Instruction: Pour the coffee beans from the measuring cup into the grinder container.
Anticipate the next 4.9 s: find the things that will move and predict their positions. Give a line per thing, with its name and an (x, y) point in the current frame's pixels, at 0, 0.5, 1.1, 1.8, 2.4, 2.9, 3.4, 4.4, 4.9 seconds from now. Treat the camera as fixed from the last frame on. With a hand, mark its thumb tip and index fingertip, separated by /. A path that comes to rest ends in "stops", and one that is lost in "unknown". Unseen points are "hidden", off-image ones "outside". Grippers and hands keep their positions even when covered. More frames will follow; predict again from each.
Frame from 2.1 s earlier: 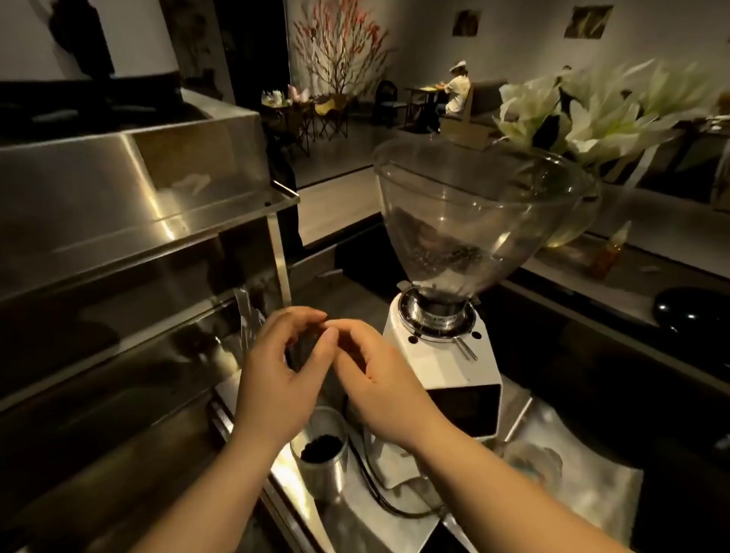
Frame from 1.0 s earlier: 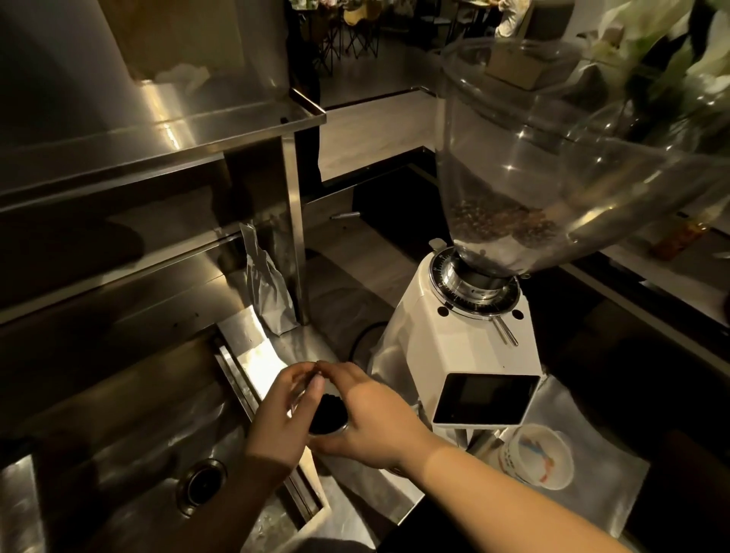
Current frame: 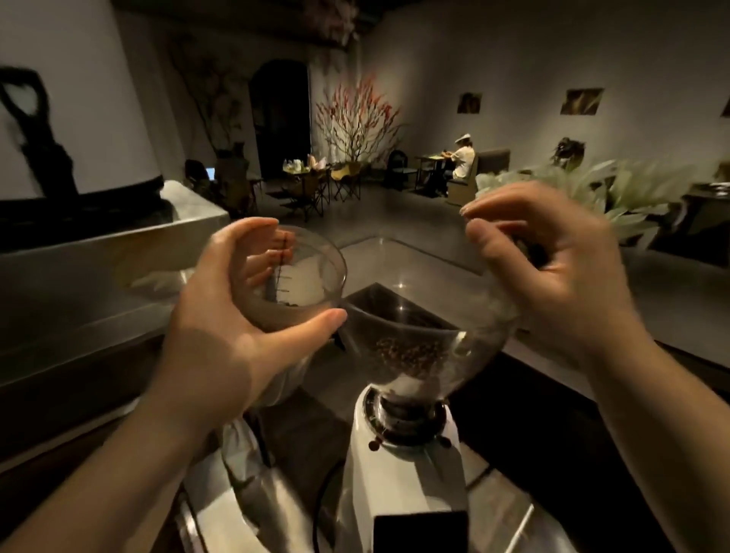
clear plastic measuring cup: (291, 302) (364, 211) (367, 217) stops
left hand: (344, 328)/(283, 223) (395, 253)/(357, 164) (398, 256)/(382, 170) (390, 265)/(390, 179) (393, 267)/(388, 180) (399, 269)/(389, 180) (409, 279)/(411, 195) stops
right hand: (478, 222)/(467, 215) (435, 239)/(426, 237) stops

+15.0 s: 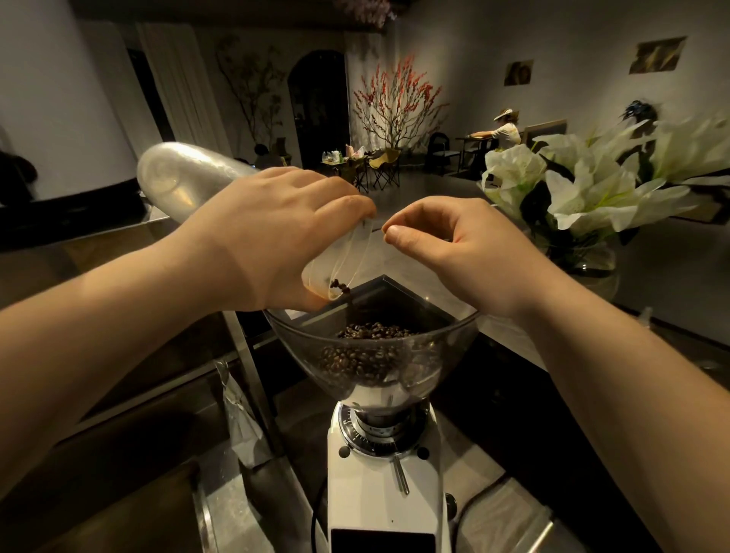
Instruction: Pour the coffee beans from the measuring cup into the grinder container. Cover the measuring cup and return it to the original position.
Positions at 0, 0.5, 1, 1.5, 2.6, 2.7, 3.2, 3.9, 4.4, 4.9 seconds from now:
clear plastic measuring cup: (253, 219) (257, 217) (274, 214) (290, 215) (214, 183) (153, 183) (48, 374) (212, 513) (247, 544) outside
left hand: (343, 291)/(361, 198) (344, 294)/(367, 207) (333, 307)/(380, 238) (324, 318)/(378, 273) (288, 239)/(250, 94) (247, 241)/(195, 81) (112, 363)/(88, 249) (236, 524)/(225, 444) outside/(249, 496) outside/(257, 506)
right hand: (391, 225)/(382, 227) (388, 230)/(382, 232) (372, 254)/(378, 261) (370, 284)/(392, 292) (206, 152)/(255, 96) (142, 158)/(214, 82) (9, 330)/(146, 227) (197, 499)/(238, 448) (246, 527)/(279, 491) (264, 540)/(286, 511)

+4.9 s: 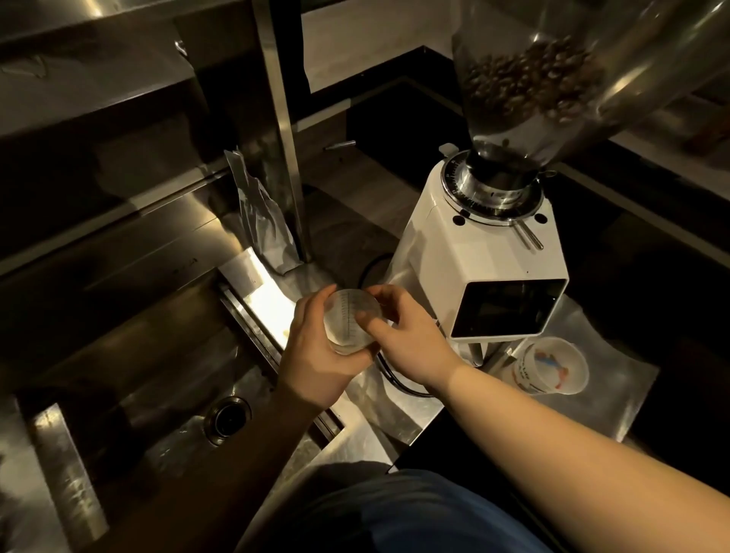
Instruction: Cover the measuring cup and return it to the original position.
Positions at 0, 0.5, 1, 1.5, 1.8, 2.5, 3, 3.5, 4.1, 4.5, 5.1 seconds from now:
clear plastic measuring cup: (351, 325) (348, 329) (348, 329) (348, 329) (348, 329) (348, 329) (348, 329) (348, 329) (336, 348) stops
clear domed lid: hidden hidden hidden (627, 367) (590, 356) outside (457, 309) (352, 317) (346, 312) stops
left hand: (373, 349)/(337, 288) (386, 314)/(360, 244) (604, 355)/(649, 296) (642, 373)/(648, 326) (609, 366)/(603, 329) outside/(683, 260) (496, 349)/(415, 249) (375, 369)/(312, 296) (363, 357)/(327, 298) (367, 356)/(329, 295) (361, 357)/(325, 299)
right hand: (358, 311)/(369, 290) (383, 309)/(378, 267) (621, 318)/(628, 290) (637, 356)/(642, 341) (566, 370)/(573, 340) outside (439, 365)/(463, 262) (340, 350)/(354, 282) (333, 346)/(351, 281) (340, 346)/(354, 270) (324, 344)/(354, 253)

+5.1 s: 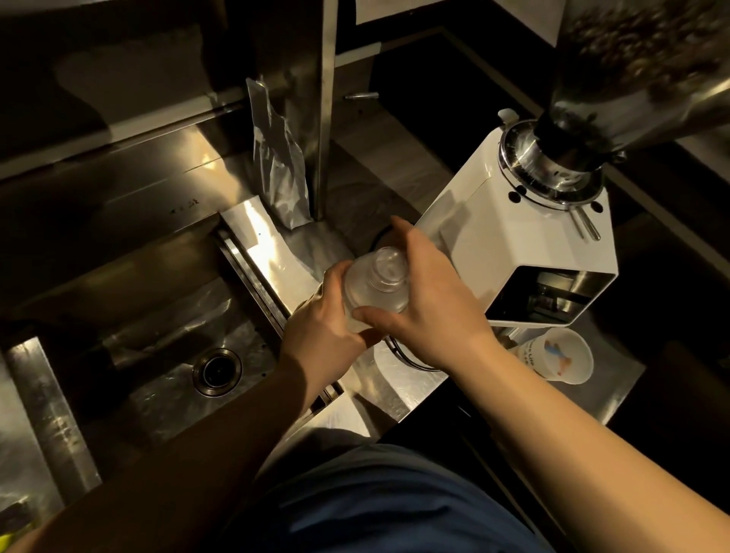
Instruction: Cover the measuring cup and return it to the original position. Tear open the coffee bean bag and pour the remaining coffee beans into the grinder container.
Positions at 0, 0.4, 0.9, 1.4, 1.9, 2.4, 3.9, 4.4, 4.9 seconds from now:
clear plastic measuring cup: (359, 317) (362, 317) (363, 321) (364, 320) (374, 303) (374, 303) (374, 303) hidden hidden
silver-white coffee bean bag: (279, 161) (279, 161) (279, 161) (279, 161) (279, 161) (279, 161) (412, 107) outside outside
left hand: (380, 326)/(350, 262) (391, 323)/(350, 263) (389, 329)/(350, 268) (384, 329)/(346, 274) (324, 284)/(305, 248) (312, 133)/(284, 92) unknown
right hand: (352, 310)/(393, 217) (361, 311)/(378, 220) (357, 314)/(383, 227) (344, 306)/(386, 227) (345, 272)/(380, 212) (327, 171)/(344, 145) unknown

